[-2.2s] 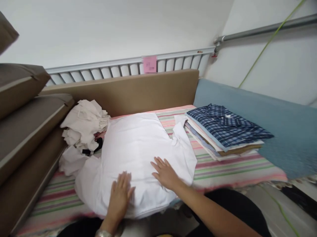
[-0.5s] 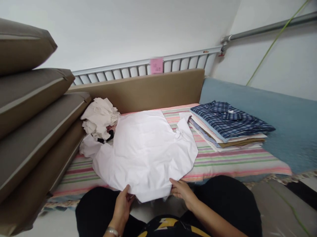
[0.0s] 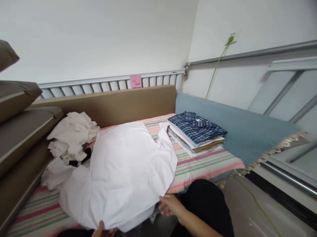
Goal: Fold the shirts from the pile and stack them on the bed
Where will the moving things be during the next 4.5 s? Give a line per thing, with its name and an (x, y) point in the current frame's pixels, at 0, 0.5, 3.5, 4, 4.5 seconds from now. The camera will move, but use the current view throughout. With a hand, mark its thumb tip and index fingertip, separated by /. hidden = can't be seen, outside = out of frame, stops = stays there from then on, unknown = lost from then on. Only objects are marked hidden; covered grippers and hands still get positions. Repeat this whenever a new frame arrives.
white long-sleeved shirt: (124, 174) (125, 169) hidden (123, 157) (124, 164)
right hand: (158, 196)/(159, 203) (145, 189)/(141, 175) unknown

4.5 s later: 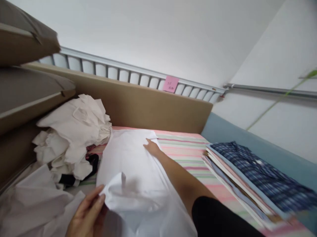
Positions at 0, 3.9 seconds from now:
white long-sleeved shirt: (139, 194) (128, 209)
right hand: (145, 145)/(147, 139) (157, 166)/(156, 158)

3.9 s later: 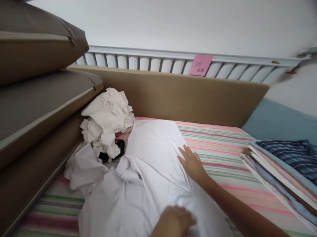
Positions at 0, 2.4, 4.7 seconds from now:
white long-sleeved shirt: (151, 188) (160, 212) hidden
left hand: outside/(201, 226) (92, 152)/(92, 153) unknown
right hand: (179, 156)/(179, 149) (205, 224)/(198, 202) unknown

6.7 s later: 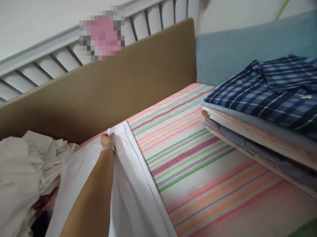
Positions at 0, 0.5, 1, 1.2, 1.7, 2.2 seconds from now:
white long-sleeved shirt: (124, 207) outside outside outside outside outside
left hand: (113, 133)/(109, 134) (121, 146)/(118, 140) (102, 210)/(107, 210) (99, 202)/(105, 200) (100, 217)/(97, 201) outside

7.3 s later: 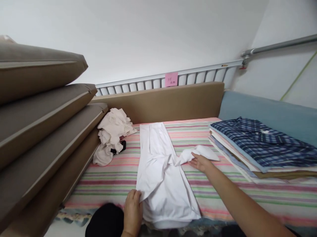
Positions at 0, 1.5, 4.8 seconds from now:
white long-sleeved shirt: (161, 174) (159, 171) (158, 157)
left hand: (138, 201)/(143, 194) (143, 195)/(145, 195) unknown

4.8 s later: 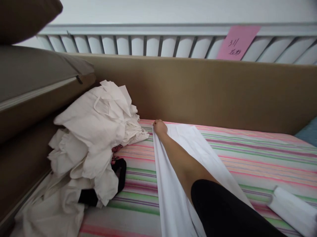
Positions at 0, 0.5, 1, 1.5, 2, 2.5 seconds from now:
white long-sleeved shirt: (186, 201) (189, 214) outside outside outside outside
right hand: (154, 124)/(153, 124) (146, 138)/(147, 131) outside outside outside outside

